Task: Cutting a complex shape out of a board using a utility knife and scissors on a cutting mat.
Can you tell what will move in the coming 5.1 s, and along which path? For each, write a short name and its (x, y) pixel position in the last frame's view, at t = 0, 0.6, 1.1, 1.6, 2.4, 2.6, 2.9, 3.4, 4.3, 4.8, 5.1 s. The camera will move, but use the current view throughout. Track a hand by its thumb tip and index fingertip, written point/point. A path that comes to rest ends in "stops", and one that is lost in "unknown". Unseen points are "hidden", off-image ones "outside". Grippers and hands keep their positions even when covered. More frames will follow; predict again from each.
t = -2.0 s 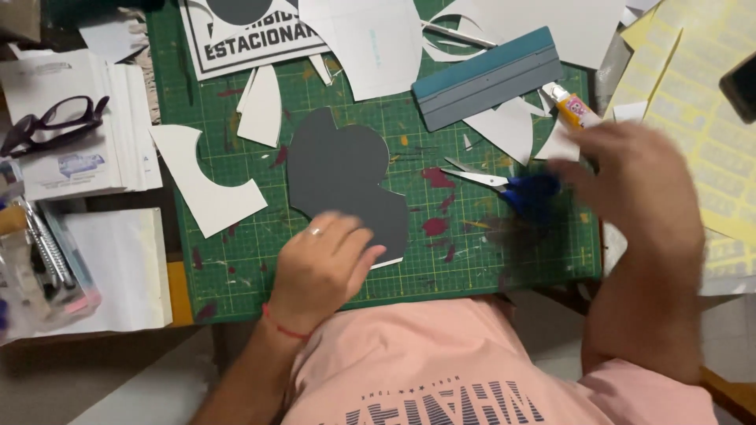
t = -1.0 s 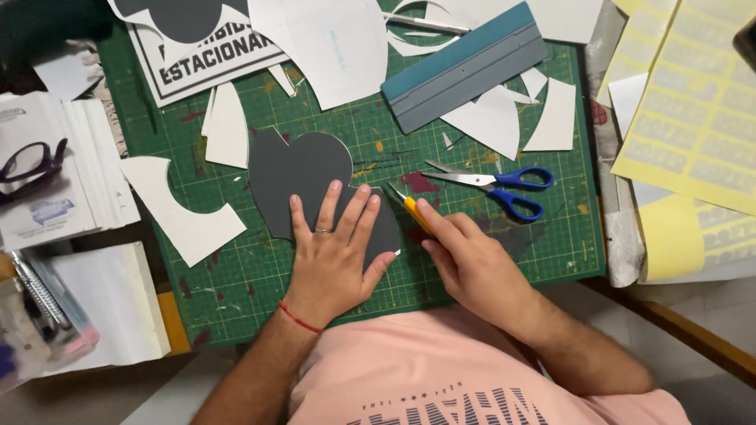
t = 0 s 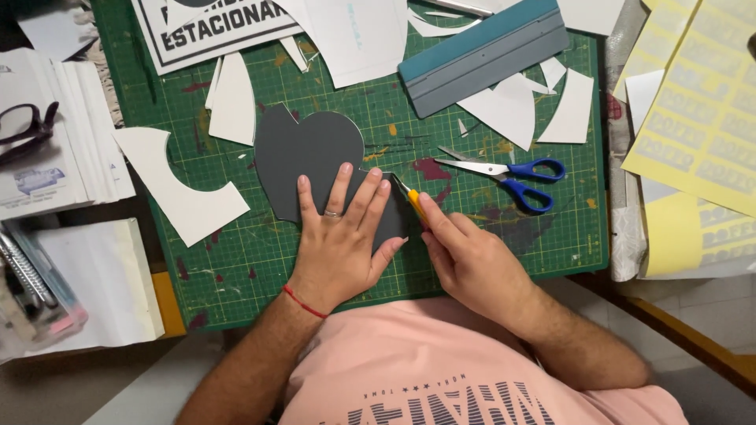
yellow utility knife: (419, 207) (421, 214) (422, 221) (425, 228) (430, 196) (423, 191) (421, 192) (424, 206) (430, 233) (432, 245) (437, 248)
left hand: (403, 240)/(388, 182) (403, 239)/(388, 182) (405, 240)/(388, 182) (404, 238)/(388, 182) (399, 221)/(371, 164) stops
right hand: (431, 240)/(418, 197) (429, 253)/(420, 209) (429, 260)/(423, 215) (429, 269)/(422, 222) (440, 229)/(430, 191) (435, 223)/(424, 186) (432, 224)/(421, 186) (434, 237)/(424, 199) (436, 270)/(430, 228) (440, 282)/(434, 240) (442, 289)/(447, 244)

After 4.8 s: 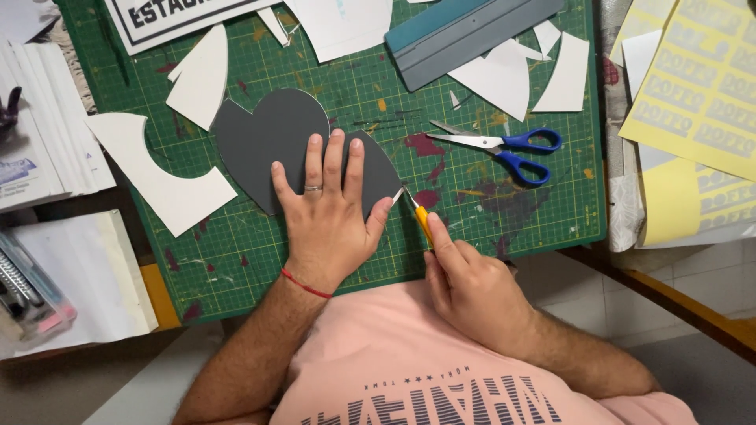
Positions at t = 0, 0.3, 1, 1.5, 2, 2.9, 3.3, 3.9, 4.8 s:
dark gray shaped board: (302, 157) (302, 157) (302, 192) (297, 197) (313, 213) (359, 171) (364, 174) (360, 194) (358, 205)
yellow utility knife: (424, 222) (430, 225) (454, 185) (482, 123) (529, 63) (453, 94) (454, 96) (443, 129) (449, 145)
left hand: (392, 198)/(358, 142) (392, 200)/(359, 139) (400, 248)/(350, 185) (393, 266)/(347, 207) (386, 336)/(336, 276) (297, 188)/(272, 159) (298, 179)/(280, 167) (324, 141)/(323, 107) (307, 150)/(302, 119)
right hand: (434, 260)/(426, 217) (436, 267)/(440, 221) (405, 227)/(396, 176) (435, 136)/(452, 147) (472, 75)/(517, 80) (404, 133)/(419, 106) (415, 134)/(425, 110) (409, 161)/(412, 134) (422, 204)/(418, 163)

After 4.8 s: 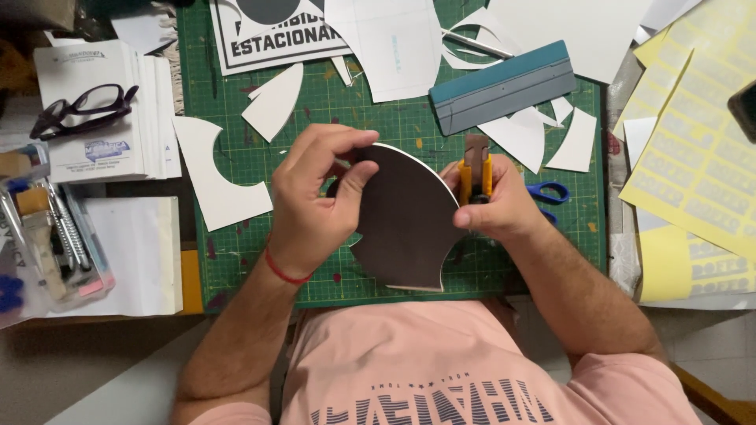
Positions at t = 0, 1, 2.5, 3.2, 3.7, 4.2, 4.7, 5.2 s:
dark gray shaped board: (397, 215) (352, 195) (353, 197) (355, 202) (353, 210) (365, 216) (382, 220) (385, 225)
yellow utility knife: (476, 179) (478, 195) (451, 200) (466, 208) (481, 231) (465, 237) (416, 185) (410, 195)
left hand: (373, 159)/(374, 135) (414, 242)/(381, 157) (416, 258)/(400, 185) (418, 279)/(400, 194) (391, 230)/(389, 197) (388, 189)/(373, 196) (396, 171)/(380, 195) (397, 175)/(385, 202)
right hand: (448, 225)/(447, 191) (470, 214)/(467, 163) (445, 218)/(442, 175) (460, 221)/(463, 183) (445, 266)/(449, 214) (415, 258)/(418, 232) (418, 160)/(413, 194) (412, 165)/(417, 201)

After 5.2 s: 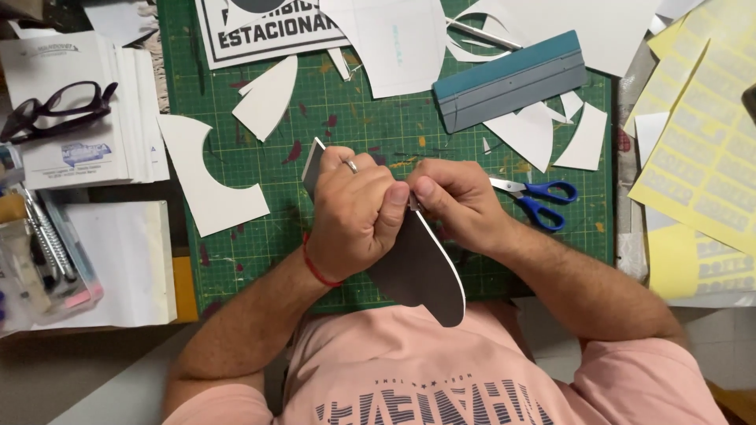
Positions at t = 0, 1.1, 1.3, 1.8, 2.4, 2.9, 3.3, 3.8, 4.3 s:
dark gray shaped board: (390, 238) (386, 237) (386, 237) (381, 233) (379, 231) (376, 230) (373, 228) (368, 225) (366, 223)
yellow utility knife: (415, 203) (411, 205) (411, 206) (411, 210) (412, 212) (415, 216) (417, 218) (418, 222) (419, 224)
left hand: (404, 187)/(389, 213) (397, 186)/(386, 213) (397, 185)/(384, 213) (390, 181)/(380, 209) (387, 181)/(379, 209) (382, 178)/(375, 208) (380, 176)/(373, 207) (369, 173)/(366, 204) (367, 170)/(365, 201)
right hand: (418, 172)/(422, 209) (415, 175)/(416, 210) (416, 175)/(416, 211) (414, 180)/(415, 215) (417, 185)/(414, 219) (415, 186)/(420, 220) (414, 188)/(419, 222) (413, 194)/(422, 229) (415, 194)/(425, 229)

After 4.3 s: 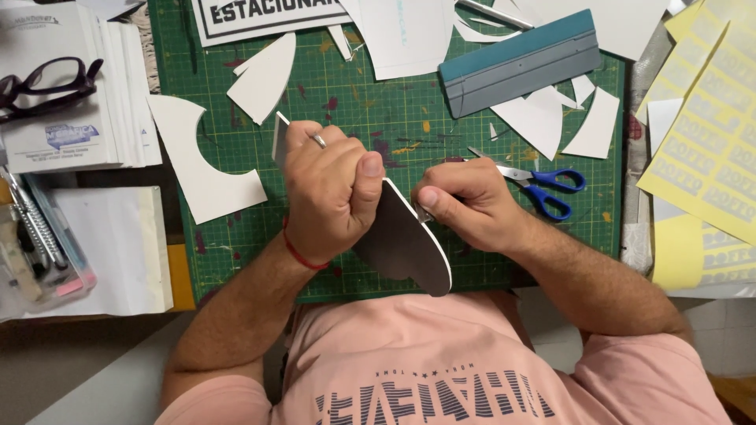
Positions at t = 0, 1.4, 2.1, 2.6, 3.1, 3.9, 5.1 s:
dark gray shaped board: (369, 213) (369, 212) (352, 204) (341, 189) (389, 188) (393, 164) (391, 176)
yellow utility knife: (424, 214) (422, 209) (438, 226) (468, 220) (518, 142) (500, 148) (472, 228)
left hand: (371, 157)/(367, 190) (371, 154)/(365, 188) (320, 131)/(338, 170) (296, 120)/(323, 150) (353, 154)/(361, 141) (343, 173)/(346, 185) (402, 190)/(396, 172)
right hand: (420, 183)/(430, 219) (421, 183)/(421, 219) (422, 204)/(429, 232) (412, 257)/(414, 220) (473, 123)/(476, 134) (450, 127)/(453, 120) (433, 159)/(438, 156)

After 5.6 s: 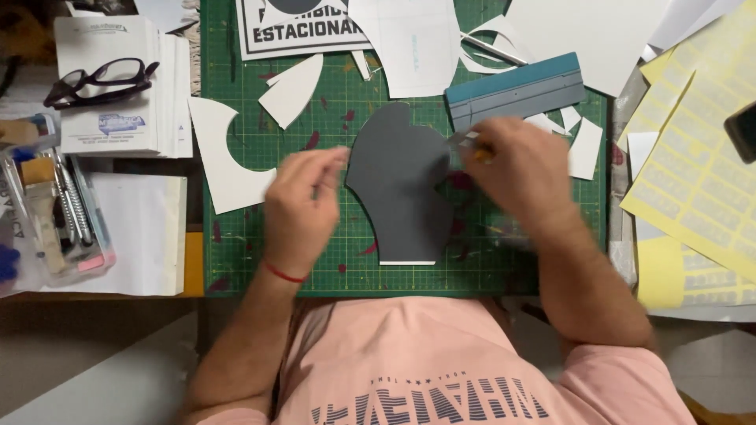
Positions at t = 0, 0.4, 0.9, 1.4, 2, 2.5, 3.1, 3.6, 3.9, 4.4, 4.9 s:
dark gray shaped board: (400, 183) (400, 183) (400, 183) (400, 183) (400, 183) (400, 183) (402, 176) (408, 178) (406, 176) (405, 169) (418, 159)
yellow utility knife: (478, 152) (541, 118) (543, 118) (563, 134) stops
left hand: (334, 163)/(346, 157) (305, 154)/(290, 169) (295, 152)/(292, 144) (300, 154)/(307, 147) (293, 157)/(309, 141) (284, 159)/(306, 140) (376, 218)/(347, 147) (371, 228)/(342, 165) (368, 222)/(341, 163) (372, 212)/(342, 150) (329, 171)/(344, 163)
right hand: (465, 157)/(471, 133) (542, 138)/(551, 118) (537, 136)/(553, 107) (446, 170)/(443, 140) (491, 121)/(483, 106) (453, 159)/(454, 131) (437, 166)/(453, 130) (454, 177)/(468, 140) (454, 176)/(468, 141) (460, 191)/(454, 118) (473, 145)/(466, 116)

